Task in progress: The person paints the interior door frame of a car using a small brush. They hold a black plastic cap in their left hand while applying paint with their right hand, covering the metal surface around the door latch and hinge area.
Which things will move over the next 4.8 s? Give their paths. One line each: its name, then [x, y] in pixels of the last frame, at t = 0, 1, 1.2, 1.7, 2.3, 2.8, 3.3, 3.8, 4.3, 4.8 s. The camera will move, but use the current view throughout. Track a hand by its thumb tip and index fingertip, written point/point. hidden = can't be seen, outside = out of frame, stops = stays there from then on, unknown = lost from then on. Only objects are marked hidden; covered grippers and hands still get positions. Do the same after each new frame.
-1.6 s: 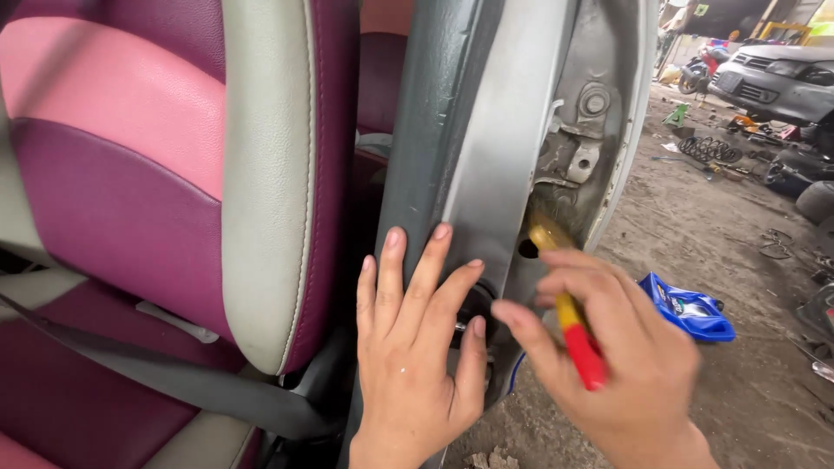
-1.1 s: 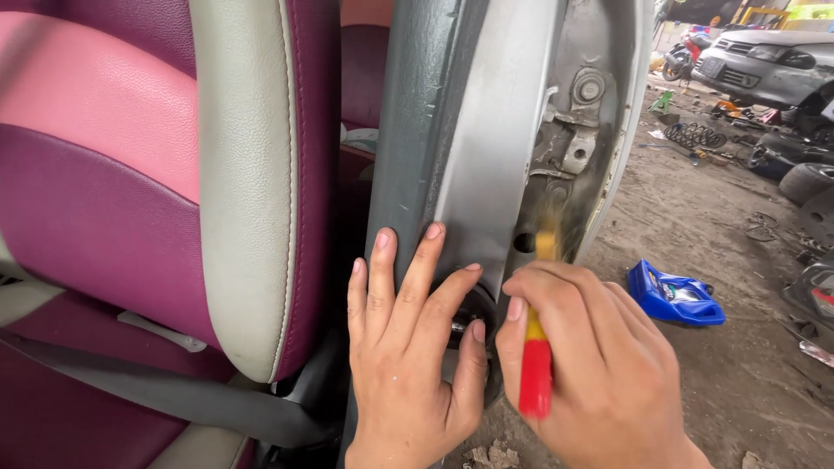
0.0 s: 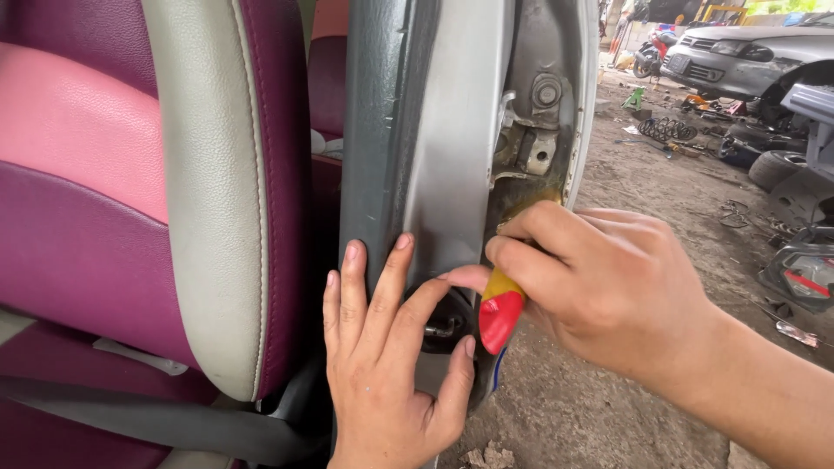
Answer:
yellow paintbrush with red tip: [512, 267] [521, 276] [532, 273] [581, 301] [611, 318] [593, 281] [592, 288] [558, 321] [568, 326] [522, 302]
left hand: [467, 341]/[448, 278] [467, 338]/[448, 278] [470, 338]/[451, 279] [513, 345]/[454, 265] [485, 334]/[462, 259] [488, 324]/[452, 257] [509, 322]/[488, 251] [482, 347]/[478, 268] [481, 344]/[477, 262] [449, 361]/[454, 277]
right hand: [469, 285]/[505, 254] [473, 297]/[513, 282] [480, 290]/[518, 276] [551, 326]/[549, 295] [592, 356]/[588, 317] [591, 317]/[592, 282] [591, 307]/[583, 291] [550, 333]/[531, 317] [569, 323]/[543, 321] [467, 297]/[484, 310]

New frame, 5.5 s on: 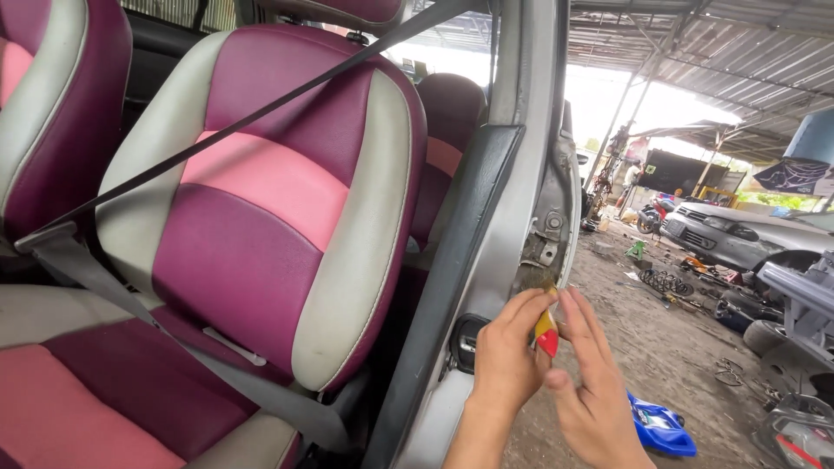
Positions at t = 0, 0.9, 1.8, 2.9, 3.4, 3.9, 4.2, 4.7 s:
yellow paintbrush with red tip: [545, 317] [542, 312] [543, 307] [545, 306] [542, 305] [522, 307] [539, 302] [532, 307]
left hand: [540, 340]/[553, 296] [555, 318]/[559, 294] [556, 307]/[551, 297] [566, 295]/[546, 285] [560, 303]/[561, 289] [532, 311]/[547, 310] [550, 298]/[544, 293] [546, 308]/[532, 303]
right hand: [552, 370]/[563, 294] [543, 303]/[577, 266] [536, 316]/[569, 274] [543, 301]/[570, 272] [534, 317]/[572, 276] [534, 319]/[573, 277] [542, 304]/[572, 278] [543, 309]/[575, 276]

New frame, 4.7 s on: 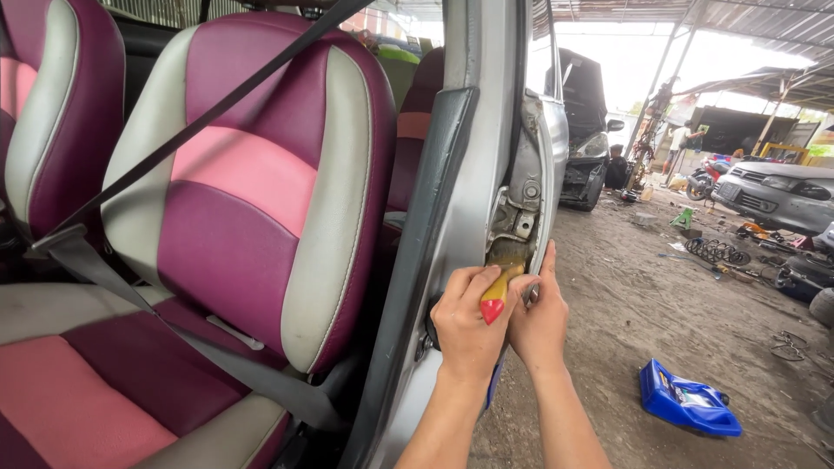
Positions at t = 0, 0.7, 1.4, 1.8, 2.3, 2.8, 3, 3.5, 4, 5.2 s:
yellow paintbrush with red tip: [500, 280] [515, 291] [509, 275] [501, 283] [502, 269] [505, 277] [505, 271] [503, 284] [496, 275] [500, 309]
left hand: [515, 280]/[500, 275] [526, 277]/[506, 262] [517, 276]/[519, 259] [509, 286]/[524, 283] [516, 272]/[512, 260] [523, 268]/[506, 264] [518, 266]/[508, 259] [514, 292]/[526, 286] [510, 278]/[505, 263] [512, 309]/[502, 295]
right hand: [521, 282]/[556, 246] [528, 278]/[553, 245] [518, 285]/[551, 252] [514, 296]/[554, 250] [514, 281]/[553, 249] [522, 268]/[551, 248] [519, 277]/[555, 246] [508, 299]/[552, 251] [509, 289]/[553, 248] [512, 289]/[552, 247]

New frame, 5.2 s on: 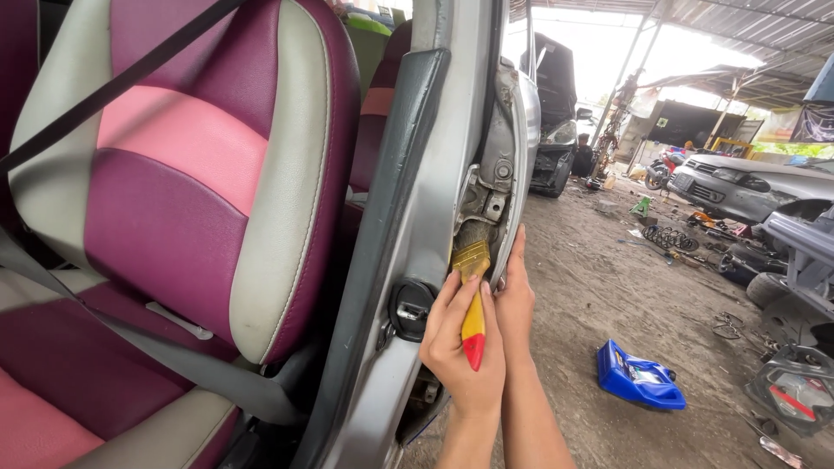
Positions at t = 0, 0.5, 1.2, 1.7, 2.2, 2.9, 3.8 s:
yellow paintbrush with red tip: [472, 293] [485, 279] [475, 263] [474, 256] [471, 266] [461, 258] [488, 275]
left hand: [484, 292]/[474, 277] [485, 278]/[489, 262] [480, 267]/[493, 258] [486, 238]/[467, 230] [485, 258]/[484, 248] [474, 248]/[474, 241] [488, 281]/[499, 265]

